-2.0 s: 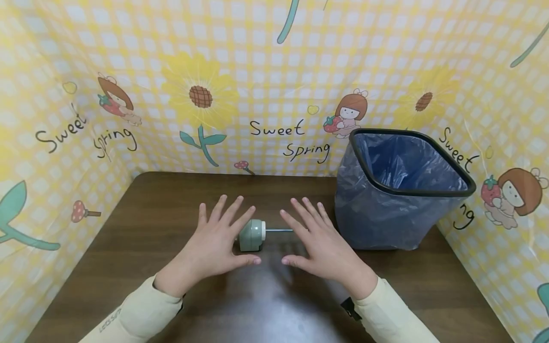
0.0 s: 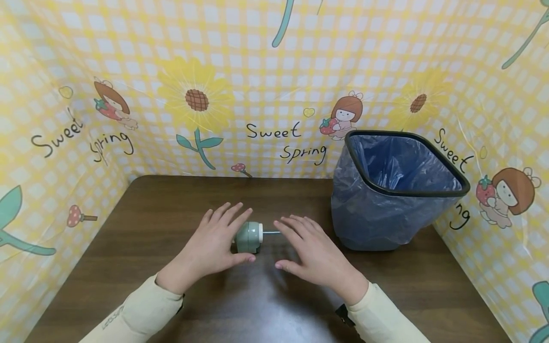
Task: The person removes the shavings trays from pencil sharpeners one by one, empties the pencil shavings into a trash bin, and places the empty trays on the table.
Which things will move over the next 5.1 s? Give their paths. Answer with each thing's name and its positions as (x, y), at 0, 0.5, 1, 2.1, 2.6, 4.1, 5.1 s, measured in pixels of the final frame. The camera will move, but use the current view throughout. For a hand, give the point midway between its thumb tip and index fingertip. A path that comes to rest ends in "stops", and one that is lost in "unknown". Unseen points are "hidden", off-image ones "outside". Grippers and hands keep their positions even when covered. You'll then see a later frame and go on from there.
right hand: (267, 241) (266, 244) (266, 246) (267, 252) (263, 253) stops

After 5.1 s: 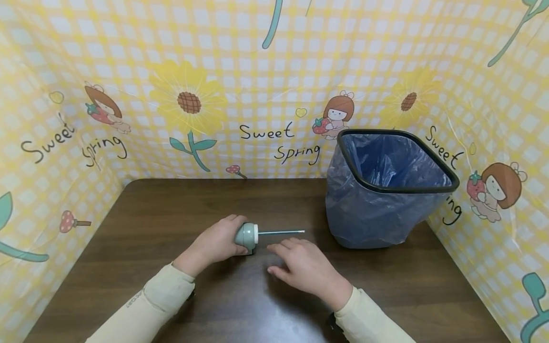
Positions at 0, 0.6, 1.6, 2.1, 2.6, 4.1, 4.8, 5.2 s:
right hand: (260, 257) (260, 257) (260, 254) (260, 254) (261, 252) (261, 245) stops

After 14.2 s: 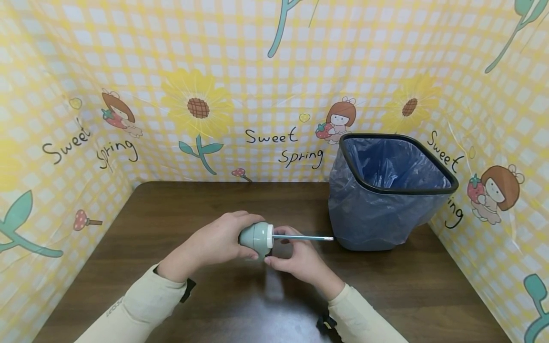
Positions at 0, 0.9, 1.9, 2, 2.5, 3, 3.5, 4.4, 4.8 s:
green pencil sharpener with pencil: (256, 238) (255, 237) (252, 235) (252, 235) (251, 234) (250, 234) (248, 233) stops
right hand: (259, 245) (259, 244) (263, 243) (263, 242) (264, 242) (265, 242) (265, 243) (268, 240) (270, 240)

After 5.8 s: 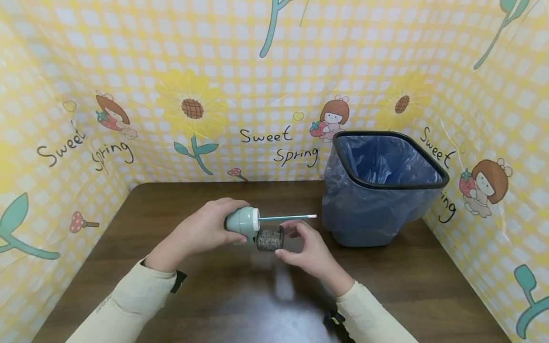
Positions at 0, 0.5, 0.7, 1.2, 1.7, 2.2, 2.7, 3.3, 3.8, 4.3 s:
green pencil sharpener with pencil: (242, 222) (240, 220) (239, 219) (239, 221) (240, 223) (241, 226) (241, 229) (242, 232) stops
left hand: (240, 223) (238, 220) (238, 220) (237, 221) (238, 223) (239, 227) (238, 230) (239, 233) stops

